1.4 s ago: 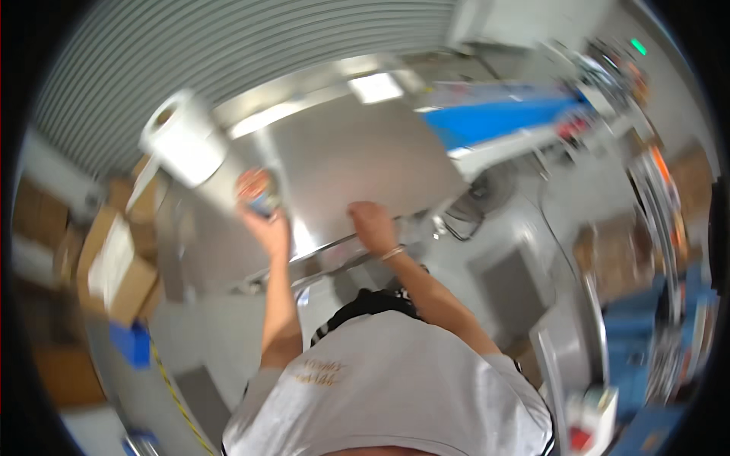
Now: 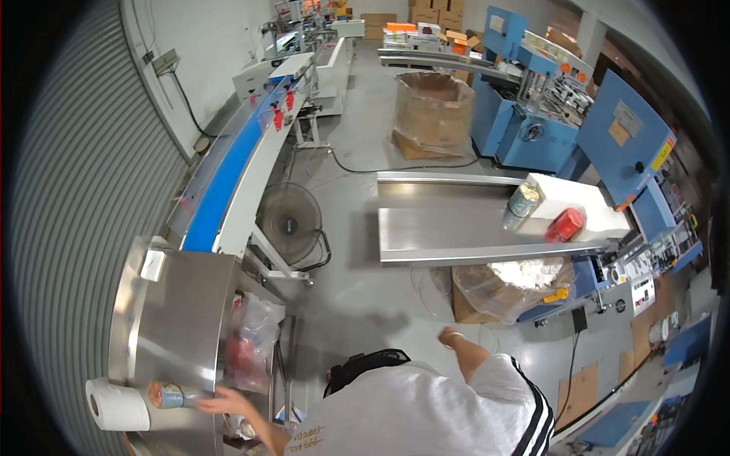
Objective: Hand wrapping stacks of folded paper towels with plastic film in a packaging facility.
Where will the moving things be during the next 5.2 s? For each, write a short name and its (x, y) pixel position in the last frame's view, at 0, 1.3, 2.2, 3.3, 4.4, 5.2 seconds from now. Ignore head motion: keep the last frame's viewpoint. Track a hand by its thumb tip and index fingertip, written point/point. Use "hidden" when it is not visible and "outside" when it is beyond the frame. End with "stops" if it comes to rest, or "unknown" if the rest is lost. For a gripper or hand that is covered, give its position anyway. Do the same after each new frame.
can with pale yellow top: (522, 202) (522, 202) (522, 202) (529, 199) (550, 212) (550, 212)
left hand: (214, 387)/(197, 399) (364, 275)/(363, 273) (465, 262)/(464, 261) (512, 191)/(507, 186) (510, 193)/(502, 188) (528, 180)/(512, 190)
right hand: (444, 339)/(444, 339) (437, 373)/(434, 374) (483, 352)/(481, 352) (548, 234)/(544, 230) (562, 239)/(560, 227) (592, 196)/(592, 191)

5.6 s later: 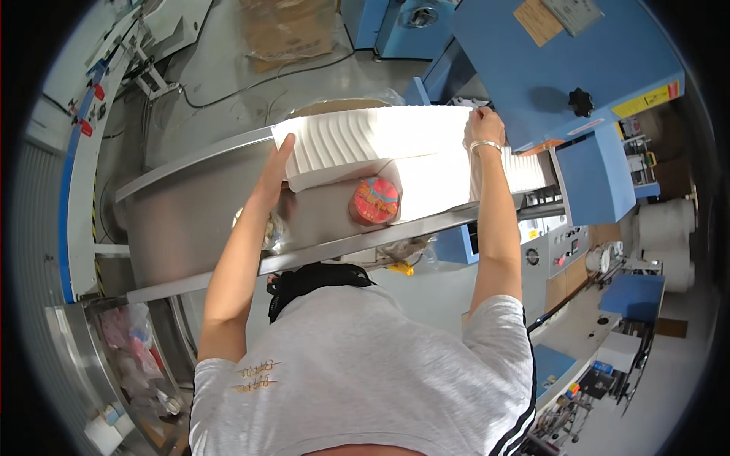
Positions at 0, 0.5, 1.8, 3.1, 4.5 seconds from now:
can with pale yellow top: (269, 231) (269, 231) (269, 231) (246, 224) (436, 138)
long stack of folded paper towels: (376, 139) (376, 139) (283, 154) (258, 178) (241, 184)
left hand: (290, 135)/(294, 140) (291, 135)/(293, 137) (214, 160)/(215, 150) (186, 176)/(186, 162) (184, 175)/(187, 169)
right hand: (476, 111)/(478, 111) (479, 113)/(479, 113) (348, 117)/(375, 117) (236, 235)/(259, 201) (315, 167)/(344, 175)

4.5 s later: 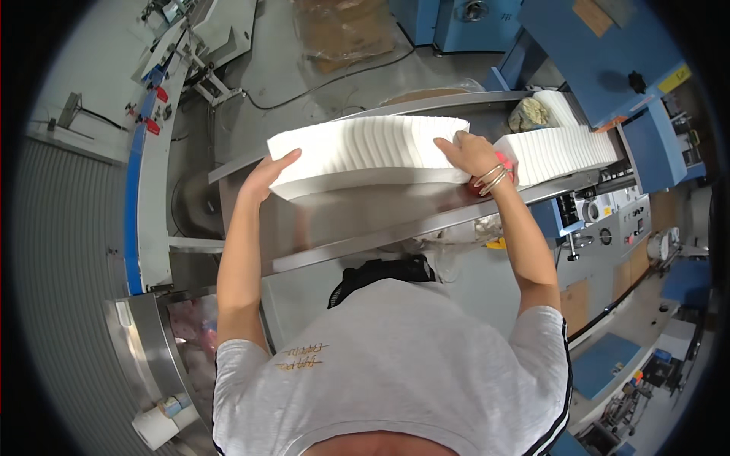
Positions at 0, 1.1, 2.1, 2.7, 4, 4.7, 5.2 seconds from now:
long stack of folded paper towels: (371, 154) (339, 196) (169, 279) (185, 347) (195, 377) stops
small bundle of paper towels: hidden hidden hidden hidden (122, 308) (112, 234) (112, 234)
small bundle of paper towels: hidden hidden hidden hidden hidden (136, 314) (132, 262)
left hand: (298, 151)/(291, 150) (256, 223)/(256, 215) (146, 344)/(146, 335) (165, 393)/(174, 402) (142, 314)/(135, 318) (145, 321)/(137, 320) (147, 328)/(139, 330)
right hand: (436, 140)/(457, 149) (386, 188)/(392, 174) (156, 260)/(158, 241) (141, 327)/(144, 324) (137, 298)/(137, 302) (139, 298)/(131, 303) (133, 254)/(135, 244)

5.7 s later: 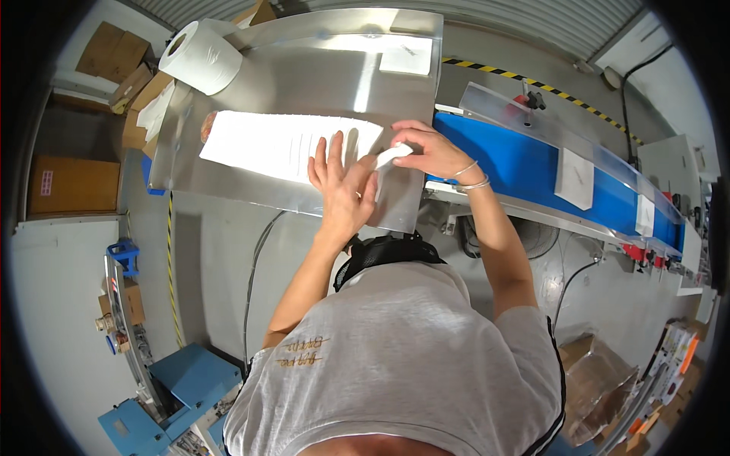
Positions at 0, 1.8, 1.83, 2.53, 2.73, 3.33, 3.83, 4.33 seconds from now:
small bundle of paper towels: (391, 156) (614, 193) (614, 193) (614, 193) (614, 193) hidden hidden hidden
small bundle of paper towels: hidden (428, 147) (446, 146) (529, 157) stops
small bundle of paper towels: hidden hidden hidden (392, 154) (471, 144) (560, 168) stops
small bundle of paper towels: hidden hidden hidden hidden hidden (342, 142) (619, 204) (619, 204)
small bundle of paper towels: hidden hidden hidden hidden hidden hidden (342, 145) (438, 146)
left hand: (365, 178)/(369, 159) (335, 178)/(334, 151) (335, 178)/(335, 151) (331, 174)/(326, 150) (328, 175)/(326, 150) (325, 173)/(323, 150) (321, 175)/(330, 155) (312, 173)/(308, 147)
right hand: (401, 160)/(397, 138) (462, 135)/(465, 138) (475, 134)/(480, 142) (418, 138)/(418, 129) (491, 136)/(502, 142) (393, 146)/(392, 134) (423, 146)/(428, 115) (461, 131)/(467, 140)

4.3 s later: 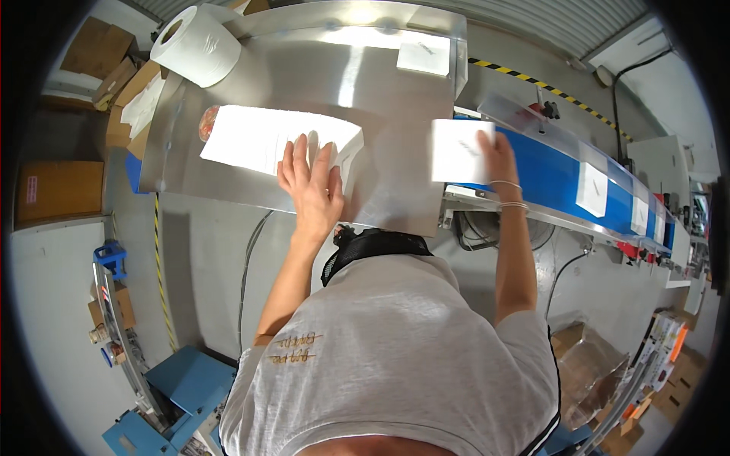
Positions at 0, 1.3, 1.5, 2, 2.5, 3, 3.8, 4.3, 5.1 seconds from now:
small bundle of paper towels: (462, 150) (601, 215) (601, 215) (601, 215) (601, 215) hidden hidden hidden hidden
small bundle of paper towels: hidden (352, 149) (352, 155) (492, 155) (610, 217) (610, 217) (610, 217) (610, 217) hidden
small bundle of paper towels: hidden hidden hidden hidden (374, 151) (522, 157) stops
small bundle of paper towels: hidden hidden hidden hidden hidden hidden (394, 169) (327, 161) (545, 173)
left hand: (333, 174)/(331, 147) (327, 178)/(334, 158) (332, 175)/(332, 151) (318, 174)/(320, 151) (315, 167)/(307, 147) (310, 173)/(311, 149) (301, 165)/(306, 154) (307, 166)/(304, 154) (301, 160)/(303, 152)
right hand: (479, 134)/(483, 142) (408, 148)/(411, 117) (366, 156)/(363, 127) (509, 136)/(528, 134) (393, 133)/(391, 128) (447, 130)/(458, 107) (414, 163)/(407, 149) (364, 151)/(361, 138) (373, 139)/(373, 117)

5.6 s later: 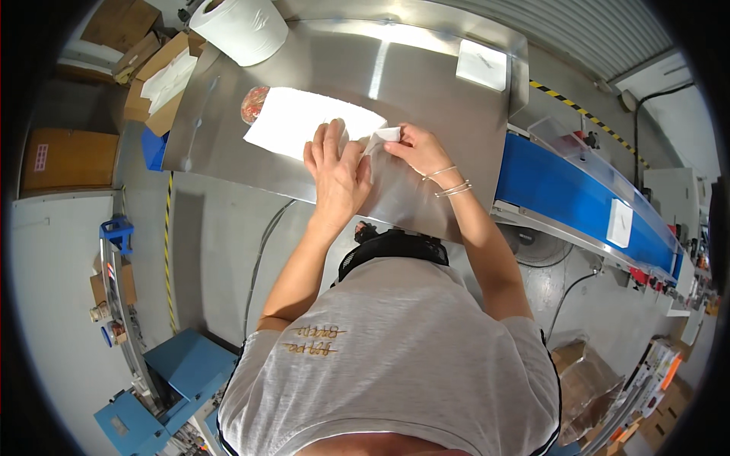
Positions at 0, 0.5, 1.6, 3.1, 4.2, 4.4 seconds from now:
small bundle of paper towels: (382, 140) (378, 135) (548, 173) (651, 245) hidden hidden
small bundle of paper towels: hidden hidden hidden (380, 142) (606, 209) (606, 209)
small bundle of paper towels: hidden hidden hidden hidden (478, 153) (538, 167)
left hand: (363, 161)/(362, 149) (358, 165)/(362, 139) (346, 163)/(353, 138) (331, 146)/(327, 122) (313, 145)/(314, 121) (315, 146)/(317, 125)
right hand: (387, 144)/(390, 138) (382, 133)/(385, 135) (560, 168)/(582, 168) (421, 130)/(421, 124) (495, 137)/(493, 134) (549, 157)/(559, 161)

